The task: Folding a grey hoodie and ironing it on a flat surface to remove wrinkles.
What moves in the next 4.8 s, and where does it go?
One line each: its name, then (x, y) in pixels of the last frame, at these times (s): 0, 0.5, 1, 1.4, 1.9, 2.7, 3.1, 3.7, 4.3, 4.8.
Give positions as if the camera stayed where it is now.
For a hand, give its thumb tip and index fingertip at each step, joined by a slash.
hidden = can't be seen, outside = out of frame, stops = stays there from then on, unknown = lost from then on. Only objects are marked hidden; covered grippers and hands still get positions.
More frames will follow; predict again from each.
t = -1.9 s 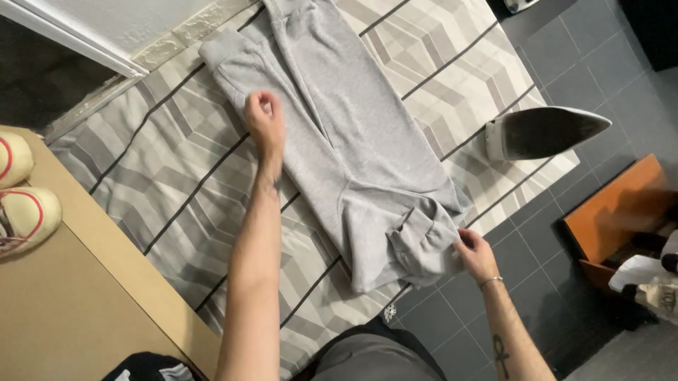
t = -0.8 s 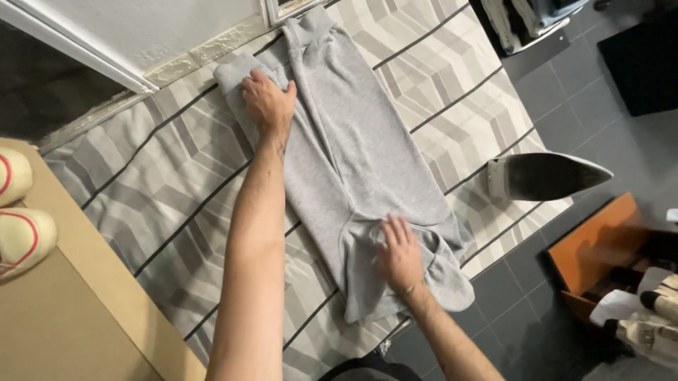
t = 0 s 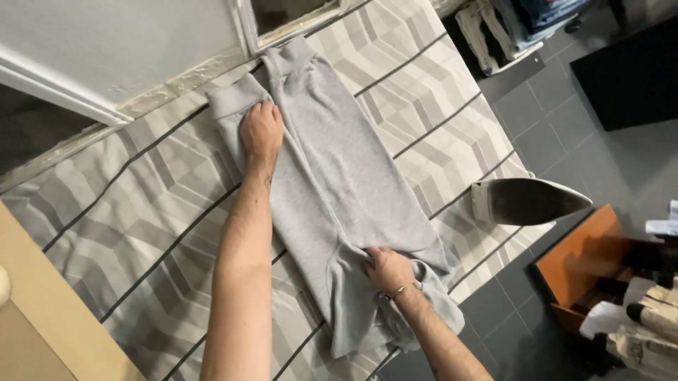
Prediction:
grey hoodie: (334, 201) (330, 199) (333, 199) (334, 203) (337, 214) (366, 239) (379, 249) (358, 234) (371, 257) (388, 260)
left hand: (274, 108)/(271, 113) (282, 143)/(269, 120) (291, 137)/(271, 108) (317, 198)/(301, 175) (342, 290)/(333, 265) (357, 329)/(344, 309) (367, 368)/(352, 348) outside/(347, 364) (478, 323)/(468, 311) (531, 346)/(504, 294)
right hand: (366, 268)/(367, 255) (302, 309)/(303, 267) (314, 374)/(305, 328) outside/(311, 352) (411, 311)/(421, 277) outside/(448, 367) outside (415, 294)/(406, 270) (496, 299)/(468, 284) (622, 285)/(592, 260)

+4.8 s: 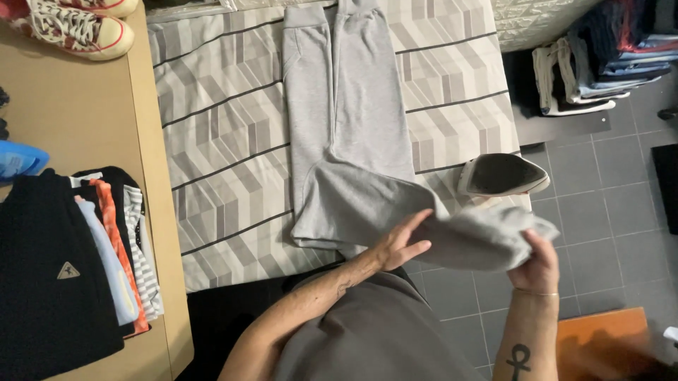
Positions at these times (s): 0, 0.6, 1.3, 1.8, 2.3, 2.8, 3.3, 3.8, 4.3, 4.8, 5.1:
grey hoodie: (352, 143) (348, 143) (353, 147) (351, 146) (351, 134) (345, 124) (351, 134) (355, 132) (353, 132) (352, 124) (352, 122)
left hand: (428, 242)/(430, 210) (357, 236)/(346, 209) (320, 227)/(328, 226) (343, 172)/(340, 172) (348, 112)/(335, 107) (359, 117)/(355, 97) (362, 132)/(350, 138) (355, 139)/(347, 138) (351, 126)/(345, 129) (361, 86)/(348, 87) (355, 35)/(344, 27)
right hand: (526, 231)/(515, 211) (576, 229)/(570, 230) (591, 259)/(589, 244) (536, 276)/(543, 289) unknown

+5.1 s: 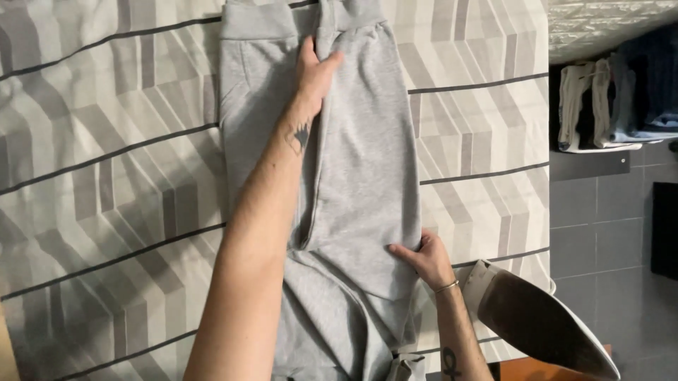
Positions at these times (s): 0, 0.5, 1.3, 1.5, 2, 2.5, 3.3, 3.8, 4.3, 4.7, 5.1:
grey hoodie: (326, 196) (327, 187) (325, 194) (325, 189) (324, 192) (323, 189) (326, 188) (329, 194) (327, 214) (334, 209) (329, 233)
right hand: (390, 247)/(396, 240) (397, 238)/(411, 231) (290, 74)/(305, 76) (312, 46)/(319, 56) (285, 95)/(280, 67) (257, 154)/(282, 116) (244, 173)/(272, 123) (237, 324)/(242, 277) outside outside outside

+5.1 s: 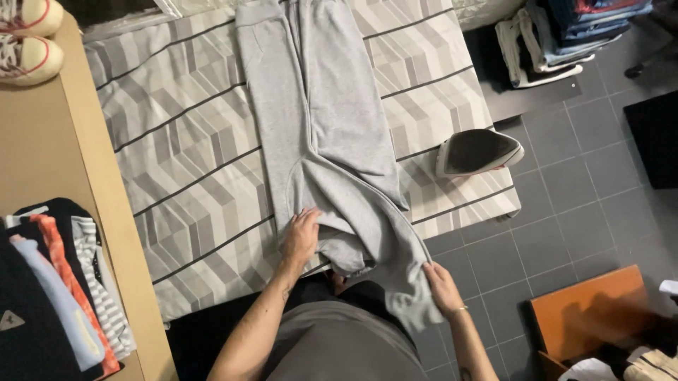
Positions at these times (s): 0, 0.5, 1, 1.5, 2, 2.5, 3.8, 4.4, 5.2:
grey hoodie: (323, 132) (323, 135) (314, 140) (315, 125) (319, 113) (327, 116) (331, 126) (334, 129) (325, 118)
left hand: (316, 224)/(321, 213) (322, 231)/(321, 219) (301, 223)/(305, 221) (288, 216)/(290, 229) (288, 216)/(292, 224) (291, 217)/(295, 220) (301, 210)/(294, 209) (297, 232)/(284, 218) (302, 45)/(290, 19)
right hand: (425, 263)/(419, 267) (509, 256)/(500, 232) (465, 200)/(443, 147) (330, 4)/(331, 14) outside/(293, 4) (277, 22)/(282, 17) (335, 139)/(341, 144) (312, 123)/(315, 100) (284, 149)/(293, 111)

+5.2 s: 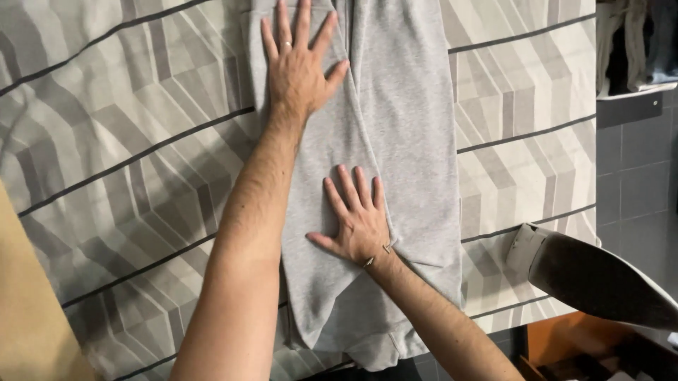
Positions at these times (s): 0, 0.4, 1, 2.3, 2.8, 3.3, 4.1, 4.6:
grey hoodie: (366, 169) (364, 158) (362, 150) (364, 179) stops
orange and white iron: (591, 275) (591, 275) (591, 275) (572, 254) (519, 313) (352, 227) (316, 121) (321, 223)
right hand: (307, 238)/(325, 180) (308, 290)/(324, 224) (295, 285)/(312, 227) (586, 276)/(590, 268) (548, 329)/(544, 282) (338, 207)/(358, 198) (295, 92)/(319, 73) (319, 240)/(335, 194)

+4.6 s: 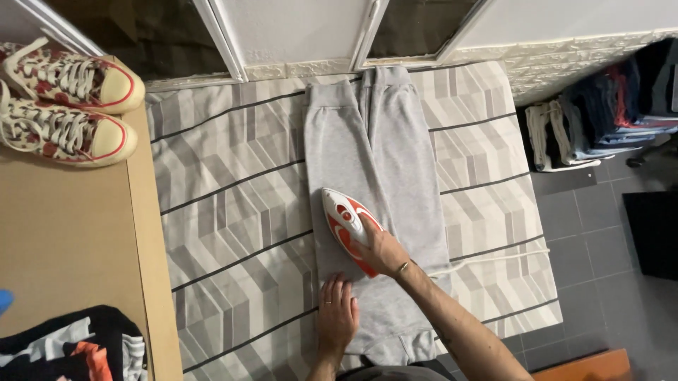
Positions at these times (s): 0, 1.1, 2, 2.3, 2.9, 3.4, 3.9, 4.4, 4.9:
orange and white iron: (353, 231) (343, 193) (347, 191) (341, 159) (340, 191) (355, 197) (346, 160) (369, 255) (400, 236)
left hand: (353, 298)/(350, 282) (352, 299)/(349, 284) (352, 298)/(349, 282) (354, 300)/(349, 283) (355, 299)/(350, 282) (354, 299)/(350, 284) (355, 302)/(350, 286) (345, 334)/(346, 311) (352, 316)/(348, 308)
right hand: (352, 241)/(361, 213) (342, 196)/(345, 162) (344, 184)/(354, 170) (337, 151)/(349, 134) (341, 187)/(337, 159) (351, 192)/(360, 169) (342, 149)/(356, 133) (355, 261)/(354, 228) (391, 236)/(394, 219)

